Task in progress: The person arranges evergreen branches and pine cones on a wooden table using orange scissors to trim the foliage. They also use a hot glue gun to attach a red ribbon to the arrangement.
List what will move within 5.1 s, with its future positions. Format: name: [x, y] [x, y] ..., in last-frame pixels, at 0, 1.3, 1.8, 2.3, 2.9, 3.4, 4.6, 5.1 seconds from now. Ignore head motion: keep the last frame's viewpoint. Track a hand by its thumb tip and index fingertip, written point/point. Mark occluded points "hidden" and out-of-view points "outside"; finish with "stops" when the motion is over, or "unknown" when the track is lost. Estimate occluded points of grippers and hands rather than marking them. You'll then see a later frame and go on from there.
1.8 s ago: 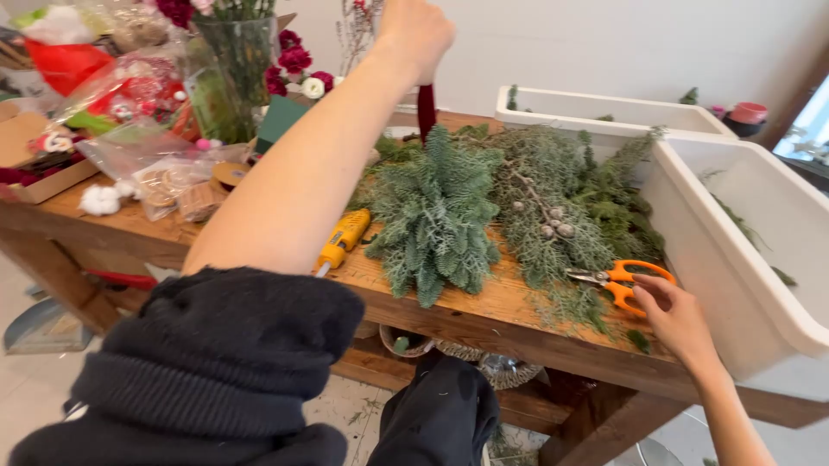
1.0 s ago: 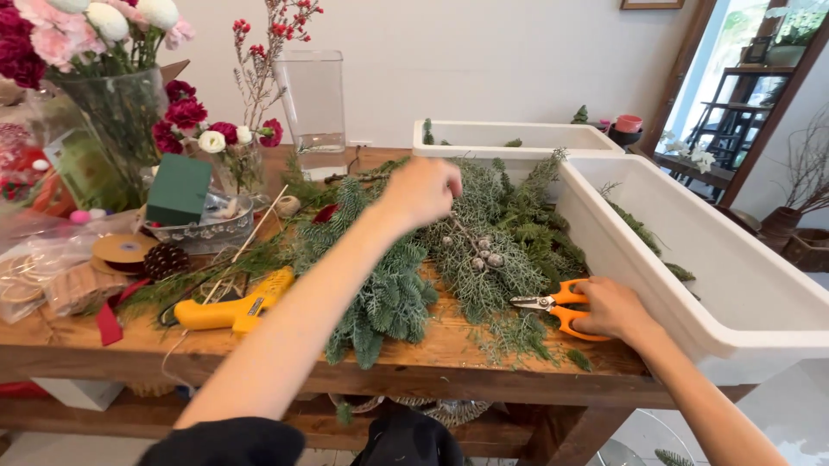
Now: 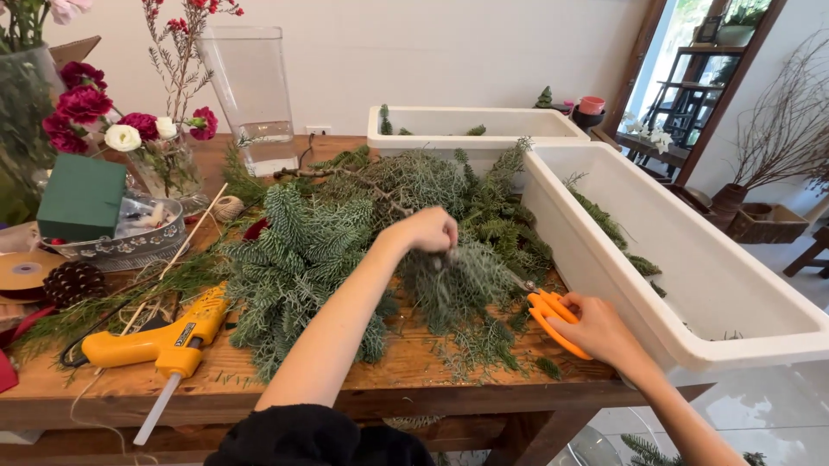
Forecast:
orange-handled scissors: [548, 311] [542, 304] [524, 301] [525, 249] [493, 258] [447, 246] [523, 270] [523, 270]
blue-green cypress branch with cones: [440, 246] [445, 206] [459, 209] [439, 254] [427, 264] [423, 263] [425, 267] [424, 260]
left hand: [444, 247]/[455, 251] [443, 158]/[429, 178] [475, 146]/[469, 188] [457, 250]/[438, 283] [414, 280]/[418, 295] [416, 289]/[427, 294] [421, 290]/[427, 291] [422, 287]/[432, 292]
right hand: [546, 326]/[558, 317] [542, 323]/[539, 313] [519, 321]/[519, 309] [510, 271]/[520, 257] [494, 272]/[503, 255] [461, 258]/[466, 227] [421, 256]/[418, 252] [458, 215]/[459, 211]

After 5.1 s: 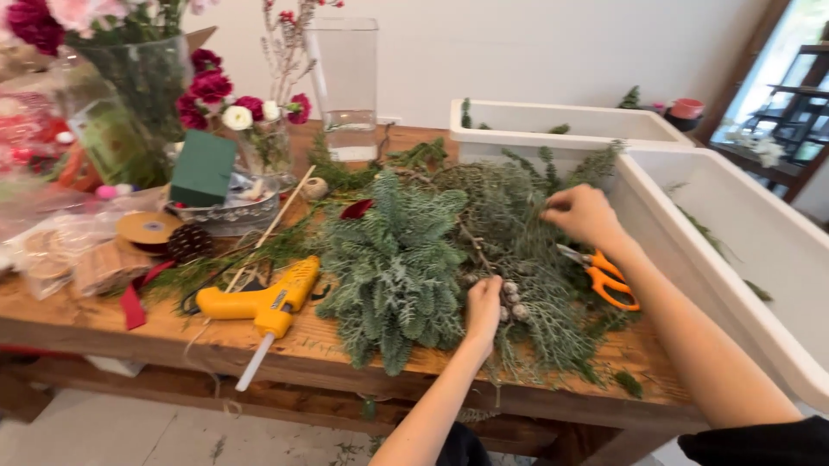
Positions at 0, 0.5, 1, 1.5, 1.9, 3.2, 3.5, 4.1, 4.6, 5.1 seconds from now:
blue-green cypress sprig: [534, 239] [592, 243] [584, 308] [568, 317] [554, 317] [589, 339] [611, 362] [661, 378] [601, 382] [529, 360]
left hand: [498, 282]/[506, 289] [618, 257]/[572, 227] [589, 271]/[564, 271] [571, 309]/[550, 290] [542, 314]/[529, 303] [620, 320]/[580, 297] [605, 304]/[605, 309] [458, 162]/[490, 140] [374, 193]/[385, 194] [364, 194]/[376, 197]
right hand: [545, 214]/[546, 209] [598, 215]/[604, 204] [601, 247]/[594, 236] [612, 268]/[602, 256] [629, 277]/[616, 266] [610, 291]/[594, 293] [617, 320]/[598, 323] [657, 334]/[643, 334] [585, 345]/[571, 336] [506, 320]/[496, 312]

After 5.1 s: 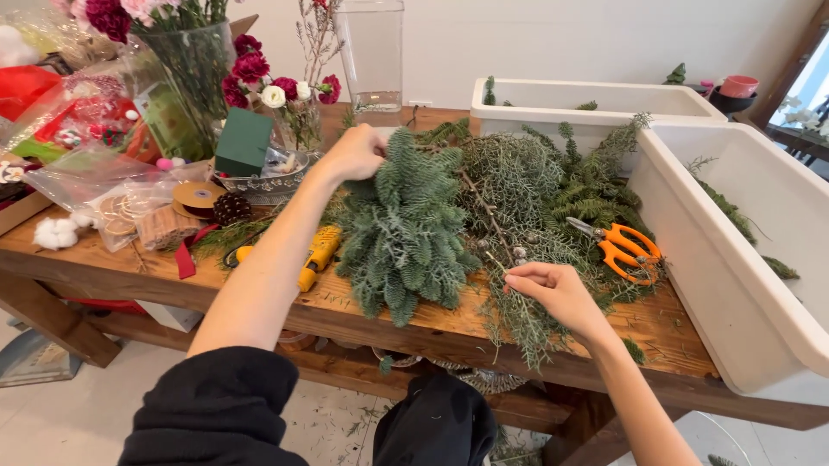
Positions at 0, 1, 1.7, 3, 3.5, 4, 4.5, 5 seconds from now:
orange-handled scissors: [620, 247] [620, 247] [610, 241] [610, 260] [606, 256] [634, 295] [629, 278] [640, 282]
small fir tree arrangement: [404, 227] [410, 243] stops
blue-green cypress sprig: [528, 317] [499, 352] [500, 340] [561, 274] [561, 277] [553, 291] [535, 325] [504, 363]
left hand: [385, 167]/[396, 170] [404, 169]/[430, 165] [513, 311]/[508, 305] [564, 239]/[545, 236] [571, 243]/[548, 238] [571, 270]/[562, 264] [536, 310]/[524, 303] [478, 335]/[437, 304]
right hand: [508, 280]/[501, 274] [472, 317]/[472, 309] [610, 247]/[608, 225] [593, 260]/[600, 270] [596, 262]/[605, 279] [576, 249]/[567, 257] [593, 244]/[606, 229] [502, 319]/[490, 313]

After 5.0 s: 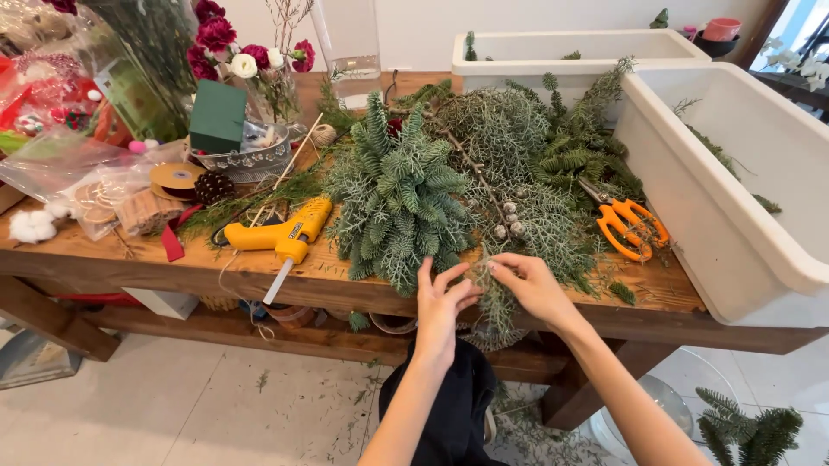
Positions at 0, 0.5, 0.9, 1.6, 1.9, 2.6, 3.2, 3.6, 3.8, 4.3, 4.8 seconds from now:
blue-green cypress sprig: [495, 307] [464, 296] [458, 275] [459, 267] [457, 263] [447, 262] [445, 259] [446, 261] [447, 261] [440, 250] [439, 246]
left hand: [468, 282]/[427, 259] [439, 264]/[425, 231] [439, 278]/[430, 244] [430, 294]/[417, 273] [413, 280]/[403, 272] [428, 284]/[420, 270] [380, 135]/[371, 113] [369, 88]/[352, 132] [380, 87]/[349, 123] [372, 93]/[349, 126] [366, 98]/[356, 127]
right hand: [490, 266]/[478, 262] [443, 264]/[440, 258] [431, 244]/[423, 239] [438, 239]/[436, 233] [439, 244]/[436, 234] [444, 246]/[439, 231] [437, 241]/[434, 233] [440, 242]/[437, 228] [440, 241]/[436, 235] [438, 237]/[453, 251] [436, 236]/[444, 253]

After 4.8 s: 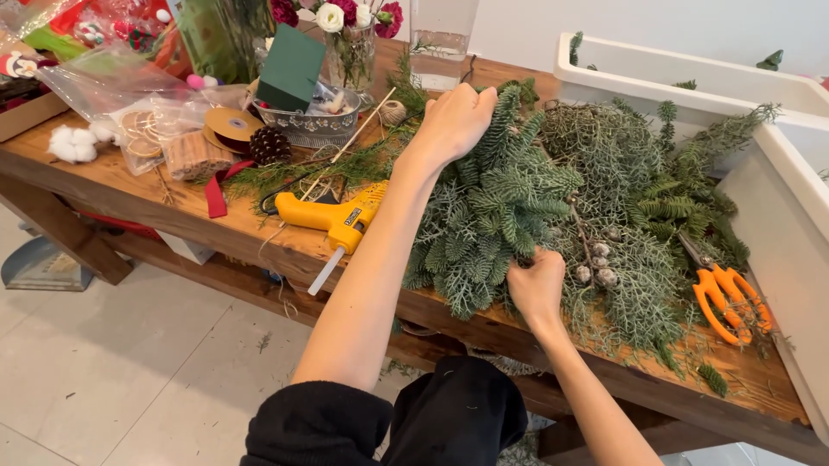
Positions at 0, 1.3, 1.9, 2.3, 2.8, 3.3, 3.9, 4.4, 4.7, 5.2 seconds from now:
orange-handled scissors: [724, 294] [724, 294] [724, 294] [724, 294] [724, 294] [724, 294] [724, 294] [711, 293] [713, 297] [785, 261]
small fir tree arrangement: [492, 205] [481, 210] [479, 209] [473, 211] [479, 219] [481, 219] [490, 217] stops
left hand: [490, 91]/[472, 123] [486, 96]/[477, 128] [490, 97]/[478, 118] [472, 110]/[504, 107] [472, 122]/[515, 146] [472, 120]/[485, 105] [591, 169]/[575, 181] [656, 216]/[673, 234] [622, 246]/[637, 251] [606, 249]/[619, 236]
right hand: [514, 262]/[524, 287] [498, 306]/[485, 304] [535, 295]/[536, 274] [542, 281]/[554, 238] [633, 274]/[623, 258] [701, 299]/[682, 288] [722, 302]/[712, 287] [738, 331]/[736, 294] [720, 312]/[734, 277] [766, 267]/[780, 240]

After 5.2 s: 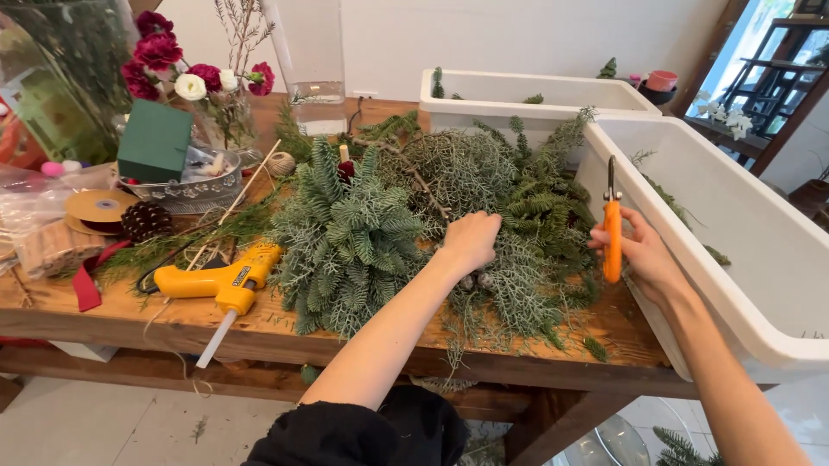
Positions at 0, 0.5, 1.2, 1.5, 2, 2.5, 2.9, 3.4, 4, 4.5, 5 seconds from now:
orange-handled scissors: [613, 227] [616, 217] [576, 267] [570, 270] [540, 286] [552, 290] [575, 290] [591, 288] [562, 287] [551, 280] [552, 275]
short cypress sprig: hidden hidden hidden hidden hidden hidden hidden hidden [519, 233] [522, 244] [517, 209]
left hand: [483, 248]/[491, 234] [480, 229]/[480, 225] [466, 229]/[477, 233] [459, 272]/[473, 267] [451, 288]/[454, 267] [457, 288]/[456, 280] [466, 284]/[474, 274] [501, 279]/[499, 279] [508, 250]/[498, 228] [508, 261]/[506, 238] [524, 234]/[507, 216]
right hand: [596, 236]/[604, 210] [599, 202]/[615, 187] [555, 279]/[561, 257] [551, 283]/[554, 259] [526, 304]/[525, 281] [564, 300]/[547, 280] [580, 299]/[566, 274] [593, 299]/[580, 277] [556, 302]/[550, 274] [536, 304]/[538, 282] [546, 291]/[539, 259]

